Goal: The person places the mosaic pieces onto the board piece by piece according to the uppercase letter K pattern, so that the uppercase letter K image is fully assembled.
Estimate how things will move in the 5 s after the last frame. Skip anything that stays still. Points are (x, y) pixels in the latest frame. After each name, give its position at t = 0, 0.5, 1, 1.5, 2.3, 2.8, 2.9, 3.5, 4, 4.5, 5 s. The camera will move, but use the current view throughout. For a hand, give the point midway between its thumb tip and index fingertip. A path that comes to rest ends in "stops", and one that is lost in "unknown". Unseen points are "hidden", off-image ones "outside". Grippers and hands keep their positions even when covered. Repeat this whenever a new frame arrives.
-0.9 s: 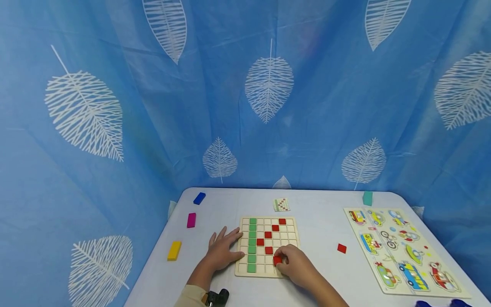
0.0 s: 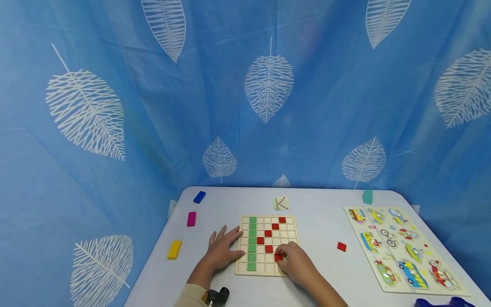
red square mosaic tile: (341, 246) (341, 246) (341, 246) (341, 246) (342, 246) (342, 246) (341, 246) (315, 249) (293, 263) (288, 267) (290, 266)
right hand: (278, 261) (279, 262) (286, 256) (324, 244) (343, 246) (343, 249) (343, 249) (314, 252) (292, 268) stops

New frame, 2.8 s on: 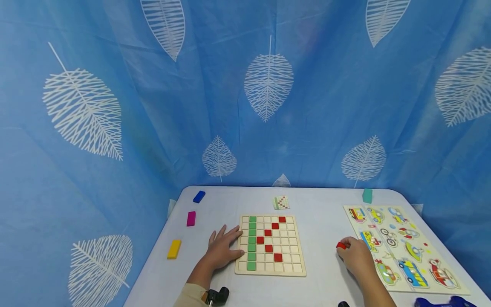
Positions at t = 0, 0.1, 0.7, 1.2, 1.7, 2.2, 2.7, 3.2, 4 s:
red square mosaic tile: (341, 246) (341, 246) (314, 249) (293, 263) (288, 267) stops
right hand: (342, 248) (342, 249) (314, 252) (292, 267) stops

